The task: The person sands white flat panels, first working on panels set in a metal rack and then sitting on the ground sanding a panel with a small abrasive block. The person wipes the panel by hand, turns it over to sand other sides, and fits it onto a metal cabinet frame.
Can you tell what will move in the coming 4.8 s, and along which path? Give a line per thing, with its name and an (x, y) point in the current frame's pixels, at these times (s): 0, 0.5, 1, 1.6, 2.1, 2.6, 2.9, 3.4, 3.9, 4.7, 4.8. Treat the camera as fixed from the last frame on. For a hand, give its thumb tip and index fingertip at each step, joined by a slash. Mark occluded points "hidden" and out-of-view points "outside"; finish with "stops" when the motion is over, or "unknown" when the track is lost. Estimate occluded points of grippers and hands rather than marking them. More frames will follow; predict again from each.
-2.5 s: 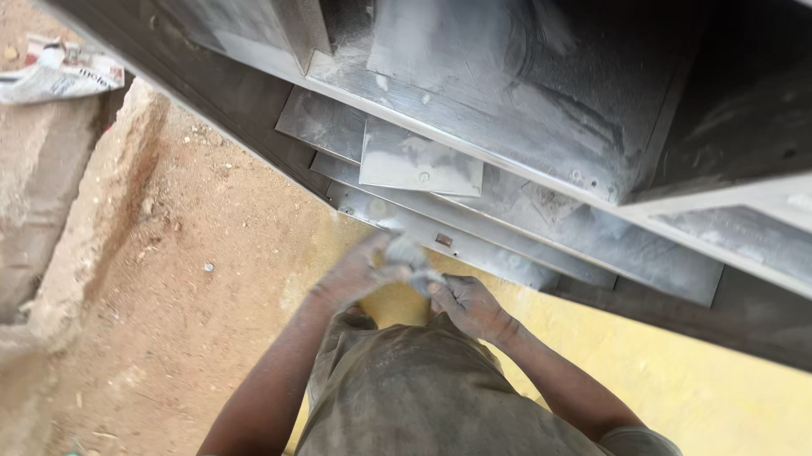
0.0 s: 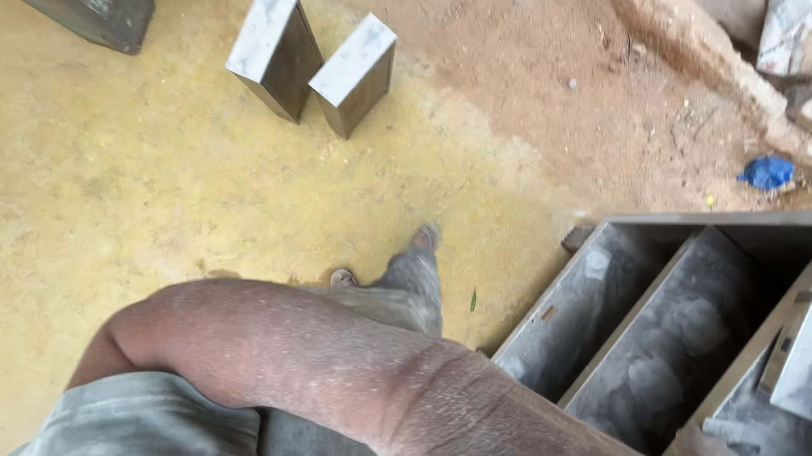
small metal drawer with white front: (354, 71) (354, 71) (354, 71) (354, 71) (353, 68) (373, 67) (373, 66) (385, 71) (389, 69) stops
flat square scraper plate: hidden (461, 224) (424, 208) (427, 203) (419, 151) (447, 89) (385, 103) (406, 75) (425, 30) (387, 173) (415, 147)
right hand: (670, 374)/(682, 389) (477, 215)/(455, 216) (438, 205)/(424, 213) (437, 192)/(432, 209) (414, 143)/(421, 150) (450, 88)/(454, 71) (390, 97)/(387, 87) (408, 72)/(401, 63) (422, 44)/(413, 33) (397, 166)/(389, 159) (416, 155)/(411, 147)

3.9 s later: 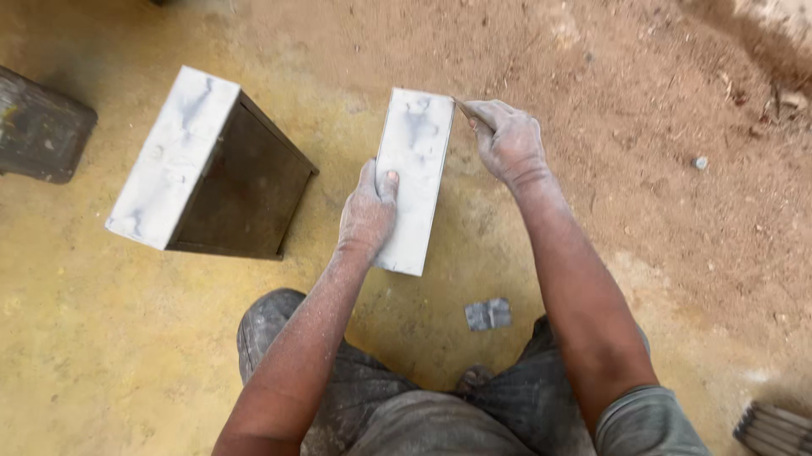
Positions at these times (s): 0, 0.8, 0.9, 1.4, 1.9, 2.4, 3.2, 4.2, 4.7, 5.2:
small metal drawer with white front: (411, 182) (419, 179) (417, 179) (359, 221) (362, 198) (358, 207) (413, 188) (420, 183) stops
flat square scraper plate: (475, 117) (415, 389) (469, 335) (502, 294) (461, 282) (552, 284) (417, 260) (443, 208) (506, 143) (503, 153)
left hand: (393, 173)/(373, 159) (395, 160)/(387, 168) (398, 155)/(389, 166) (401, 178)/(384, 185) (414, 152)/(390, 174) (436, 198)/(395, 206) (391, 170)/(379, 146) (397, 165)/(392, 145) (399, 163)/(394, 141) (404, 163)/(400, 142)
right hand: (471, 141)/(452, 125) (437, 372)/(420, 355) (474, 349)/(462, 328) (505, 300)/(504, 278) (461, 244)/(451, 223) (541, 277)/(541, 256) (421, 257)/(420, 231) (449, 213)/(441, 185) (512, 137)/(511, 123) (508, 141)/(511, 123)

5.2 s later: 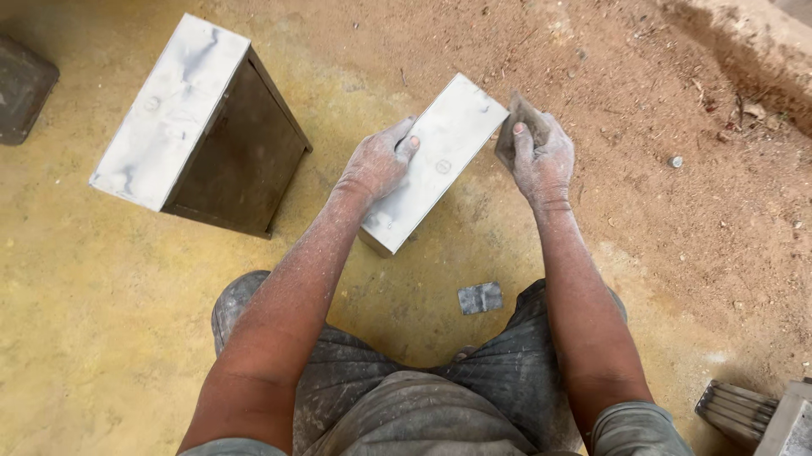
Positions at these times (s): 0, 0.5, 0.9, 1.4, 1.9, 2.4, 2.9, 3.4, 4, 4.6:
small metal drawer with white front: (431, 163) (436, 161) (429, 155) (402, 180) (404, 167) (410, 171) (428, 206) (416, 183) (425, 179) (415, 188)
flat square scraper plate: (519, 130) (502, 158) (473, 279) (573, 249) (532, 200) (598, 265) (580, 292) (580, 292) hidden hidden
small grey abrasive pad: (480, 299) (480, 299) (480, 299) (480, 299) (480, 299) (480, 299) (478, 302) (631, 246) (504, 148) (476, 128)
left hand: (413, 138)/(408, 118) (418, 140)/(414, 119) (434, 146)/(407, 111) (391, 213)/(440, 137) (429, 222)/(440, 130) (462, 214)/(426, 122) (474, 252)/(441, 159) (445, 234)/(413, 144) (414, 239)/(348, 164) (399, 267)/(317, 196)
right hand: (519, 122)/(522, 104) (491, 159)/(488, 154) (463, 281)/(451, 261) (563, 244)/(563, 230) (518, 210)/(509, 199) (592, 268)/(599, 246) (477, 322)/(480, 291) (609, 267)/(630, 255) (496, 172)/(492, 135) (468, 149)/(451, 110)

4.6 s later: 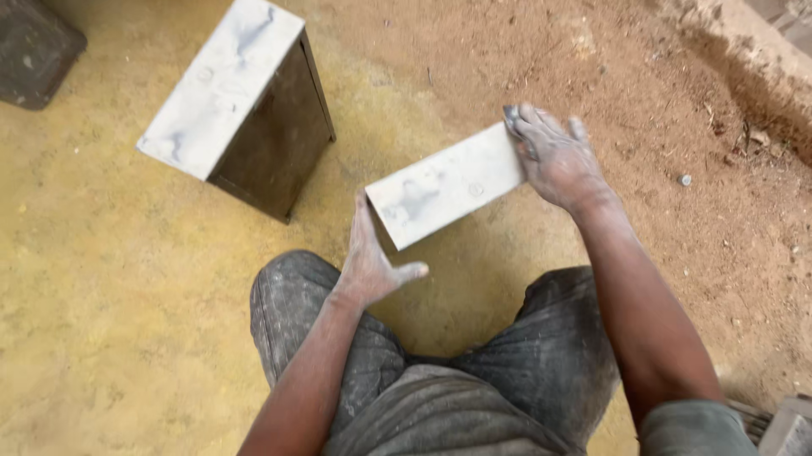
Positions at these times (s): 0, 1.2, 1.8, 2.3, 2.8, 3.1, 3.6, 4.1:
small grey abrasive pad: (521, 129) (511, 137) (558, 180) (540, 149) (478, 164) (517, 195) (534, 145) (547, 184)
left hand: (427, 260)/(354, 185) (403, 203)/(383, 145) (458, 174)/(440, 159) (449, 173)/(436, 164) (440, 170)/(432, 151) (465, 190)/(446, 146) (471, 226)/(470, 148) (471, 227)/(467, 147)
right hand: (510, 149)/(496, 110) (513, 177)/(482, 152) (554, 211)/(545, 182) (518, 188)/(508, 162) (503, 172)/(486, 149) (518, 211)/(508, 181) (516, 191)/(531, 154) (523, 191)/(531, 146)

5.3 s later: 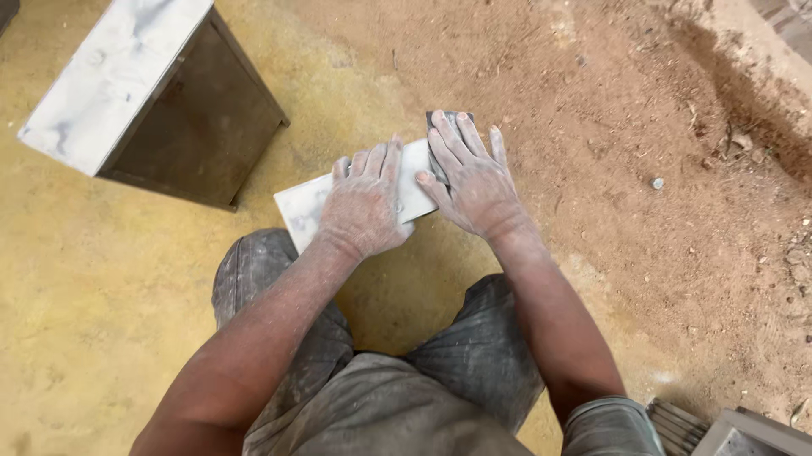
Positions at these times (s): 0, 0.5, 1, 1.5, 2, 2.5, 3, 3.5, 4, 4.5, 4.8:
small metal drawer with white front: (374, 193) (388, 196) (390, 196) (392, 198) (390, 199) (391, 200) (394, 197) (389, 202) (412, 160) (399, 171) (402, 171)
small grey abrasive pad: (448, 141) (464, 153) (453, 167) (441, 218) (480, 214) (493, 210) (438, 217) (420, 219) (402, 222) (440, 173) (386, 201)
left hand: (404, 223)/(393, 141) (401, 235)/(376, 138) (407, 237)/(385, 139) (401, 245)/(387, 142) (402, 239)/(390, 138) (403, 246)/(391, 141) (403, 241)/(385, 141) (356, 216)/(433, 184) (387, 141)/(380, 131) (391, 143)/(379, 146) (392, 141)/(379, 145)
right hand: (429, 197)/(439, 150) (423, 200)/(420, 166) (437, 196)/(431, 162) (461, 232)/(454, 200) (449, 245)/(449, 210) (465, 237)/(470, 206) (440, 232)/(445, 203) (498, 261)/(503, 220) (397, 263)/(395, 227) (429, 212)/(414, 179) (401, 224)/(388, 192)

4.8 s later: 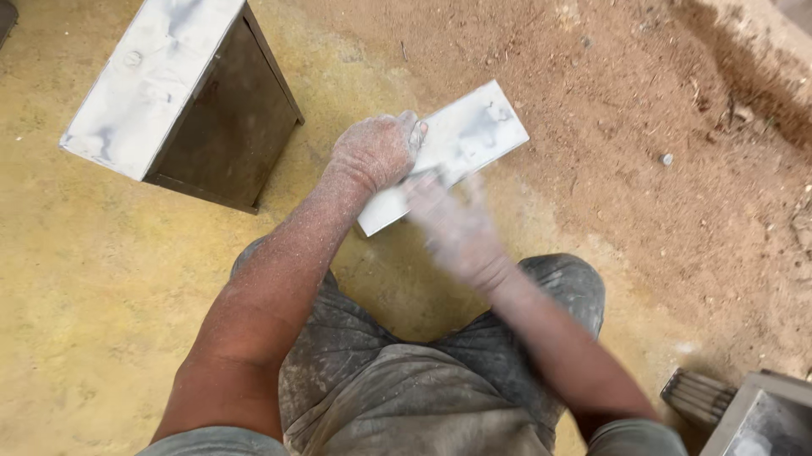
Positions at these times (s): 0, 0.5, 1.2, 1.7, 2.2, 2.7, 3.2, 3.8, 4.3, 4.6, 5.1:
small grey abrasive pad: (425, 187) (496, 148) (467, 138) (497, 91) (469, 110) (470, 115) (461, 108) (500, 98) (518, 149) (518, 157) (508, 113)
left hand: (422, 128)/(406, 133) (418, 122)/(396, 143) (412, 120)/(394, 137) (395, 114)/(375, 77) (390, 98)/(352, 54) (400, 98)/(360, 57) (393, 95)/(345, 53) (426, 122)/(400, 134) (427, 130)/(401, 140) (430, 139)/(403, 149) (427, 138)/(400, 147)
right hand: (440, 210)/(427, 177) (464, 192)/(451, 164) (473, 169)/(465, 143) (467, 124)/(459, 93) (456, 124)/(447, 112) (467, 120)/(454, 94) (458, 117)/(450, 116) (476, 133)/(489, 93) (486, 160)/(493, 121) (484, 173)/(491, 131) (488, 156)/(503, 111)

